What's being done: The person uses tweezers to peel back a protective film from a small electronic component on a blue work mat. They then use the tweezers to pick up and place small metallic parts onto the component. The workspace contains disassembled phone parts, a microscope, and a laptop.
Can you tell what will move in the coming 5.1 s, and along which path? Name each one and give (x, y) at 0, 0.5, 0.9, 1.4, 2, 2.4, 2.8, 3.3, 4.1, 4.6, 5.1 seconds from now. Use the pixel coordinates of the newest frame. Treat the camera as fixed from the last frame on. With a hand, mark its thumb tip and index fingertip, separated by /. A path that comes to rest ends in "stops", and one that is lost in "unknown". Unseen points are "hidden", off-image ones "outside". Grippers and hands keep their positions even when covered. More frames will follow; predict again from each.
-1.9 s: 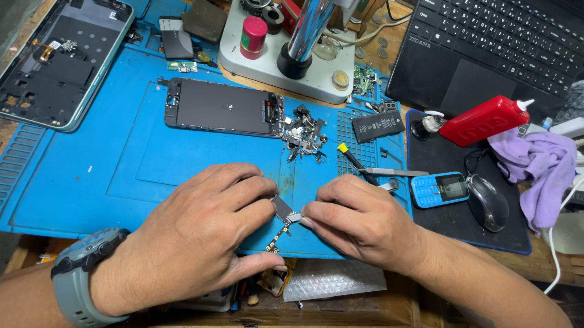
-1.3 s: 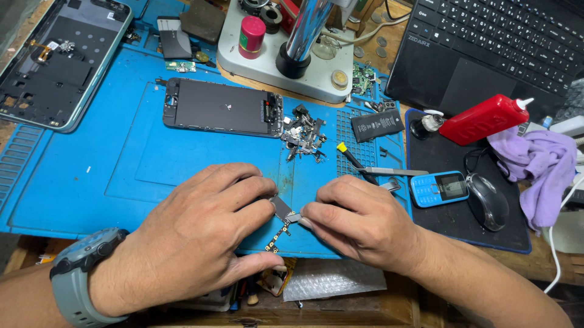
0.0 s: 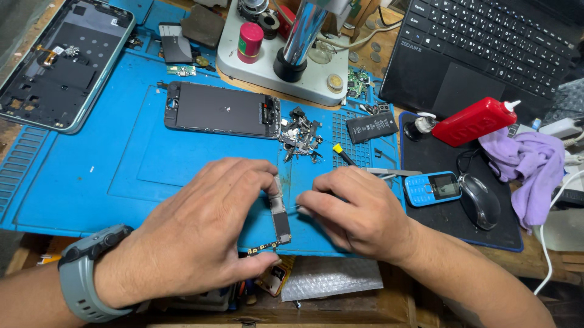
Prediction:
black protective film with pale underside: (281, 223) (286, 228) (287, 229) (287, 231) stops
left hand: (272, 262)/(271, 190) (267, 259)/(271, 183) (267, 259)/(265, 168) (275, 268)/(280, 176) (279, 260)/(276, 176) (280, 261)/(275, 179) stops
right hand: (309, 212)/(305, 200) (302, 211)/(308, 202) (298, 215)/(305, 207) (294, 217)/(303, 210) (293, 217)/(300, 207) stops

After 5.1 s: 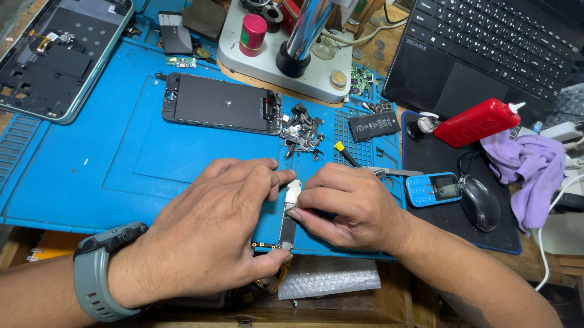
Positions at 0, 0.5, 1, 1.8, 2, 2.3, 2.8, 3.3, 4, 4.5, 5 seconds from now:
black protective film with pale underside: (288, 230) (289, 230) (287, 231) (287, 235) (287, 236) (288, 235) (287, 231) (286, 236) (288, 230) (292, 239) (315, 250)
right hand: (294, 216)/(301, 205) (294, 216)/(300, 205) (293, 217)/(299, 207) (287, 223)/(299, 210) (288, 222)/(301, 210) (292, 226)/(306, 214) (295, 215)/(300, 203) (287, 227)/(298, 209) (296, 236)/(311, 221) (304, 248)/(319, 232) (327, 256)/(341, 238)

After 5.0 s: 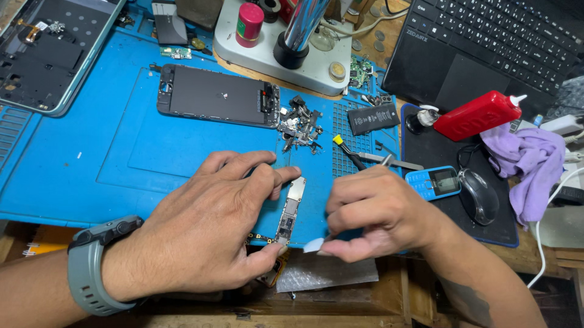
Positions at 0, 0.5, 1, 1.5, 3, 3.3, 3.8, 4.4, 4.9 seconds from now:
L-shaped phone logic board: (290, 210) (290, 197) (291, 197) (289, 192) (304, 158) (305, 165) (304, 152) (302, 164) (303, 171)
black protective film with pale underside: (314, 245) (348, 146) (347, 154) stops
left hand: (280, 246)/(288, 174) (286, 237)/(279, 159) (257, 208)/(284, 160) (261, 184)/(278, 165) (281, 181)/(268, 159) (284, 181)/(278, 159) (282, 172)/(272, 148) (285, 180)/(282, 153) (288, 182)/(284, 160)
right hand: (326, 251)/(340, 233) (343, 176)/(336, 161) (350, 186)/(339, 167) (329, 204)/(321, 170) (333, 168)/(313, 144) (312, 169)/(312, 166) (339, 152)/(315, 140) (323, 167)/(319, 167) (318, 172)/(324, 177)

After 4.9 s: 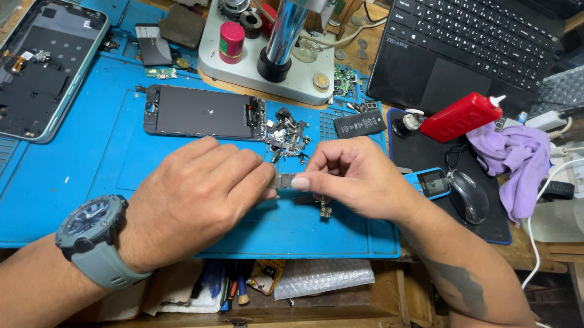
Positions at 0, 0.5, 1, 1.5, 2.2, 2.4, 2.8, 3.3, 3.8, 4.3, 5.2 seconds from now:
L-shaped phone logic board: (285, 181) (286, 168) (282, 157) (282, 159) (282, 158) (283, 157) (282, 160) (281, 162) (279, 161) (280, 163) (282, 183)
left hand: (269, 194)/(264, 172) (263, 181)/(258, 157) (261, 169)/(251, 149) (260, 175)/(252, 151) (260, 172)/(251, 149) (261, 171)/(251, 148) (259, 178)/(256, 142) (257, 177)/(254, 146) (256, 172)/(252, 148) (257, 176)/(252, 151) (259, 197)/(256, 169)
right hand: (302, 182)/(309, 186) (324, 161)/(307, 165) (323, 171)/(316, 138) (313, 177)/(313, 144) (309, 208)/(313, 142) (308, 204)/(313, 136) (306, 204)/(314, 144) (306, 221)/(314, 150) (303, 210)/(313, 148) (307, 221)/(314, 152) (322, 155)/(325, 176)

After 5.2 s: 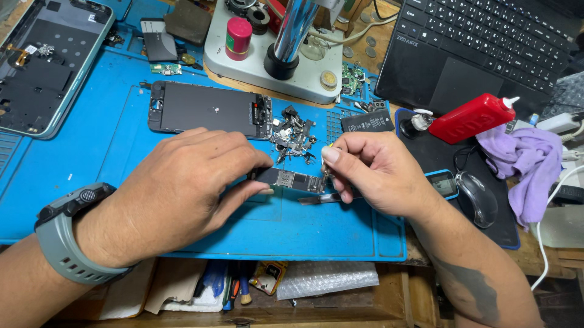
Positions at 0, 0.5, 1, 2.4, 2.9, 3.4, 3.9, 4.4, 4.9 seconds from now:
L-shaped phone logic board: (287, 179) (282, 184) (274, 187) (276, 224) stops
flat metal blade tool: (320, 200) (321, 198) (351, 188) (292, 217) (287, 218) (285, 218) (285, 219) (288, 218) (291, 217)
left hand: (264, 193)/(262, 164) (264, 197)/(258, 178) (256, 198)/(255, 183) (242, 219)/(261, 208) (244, 219)/(263, 208) (245, 221)/(262, 212) (252, 220)/(257, 213) (257, 220)/(259, 211) (258, 220)/(260, 210)
right hand: (328, 151)/(331, 173) (345, 213)/(341, 189) (364, 200)/(366, 175) (298, 216)/(301, 206) (295, 216)/(296, 207) (293, 217)/(294, 207) (293, 218)/(295, 211) (295, 220)/(300, 213) (286, 228)/(309, 213)

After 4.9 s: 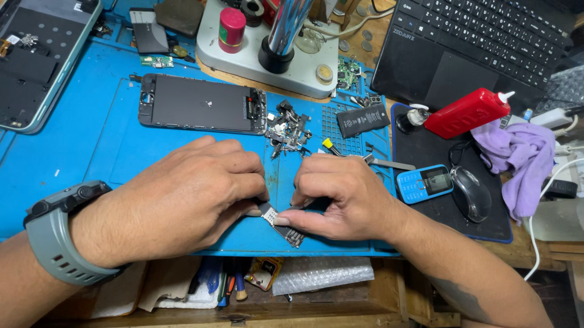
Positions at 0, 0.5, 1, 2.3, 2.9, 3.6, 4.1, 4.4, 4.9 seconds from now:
L-shaped phone logic board: (273, 217) (274, 218) (279, 217) (276, 218) (277, 219) (278, 218) (281, 200) (282, 199) (274, 199)
left hand: (256, 215)/(258, 204) (257, 215)/(258, 201) (254, 215)/(260, 201) (245, 217)/(261, 207) (242, 215)/(263, 207) (242, 213)/(261, 204) (278, 232)/(267, 195) (274, 214)/(263, 200) (237, 170)/(263, 142)
right hand: (283, 223)/(306, 207) (289, 228)/(304, 207) (301, 205)/(309, 196) (290, 221)/(307, 207) (288, 226)/(311, 214) (340, 200)/(356, 185) (300, 207)/(311, 192) (287, 199)/(299, 189) (319, 134)/(314, 120)

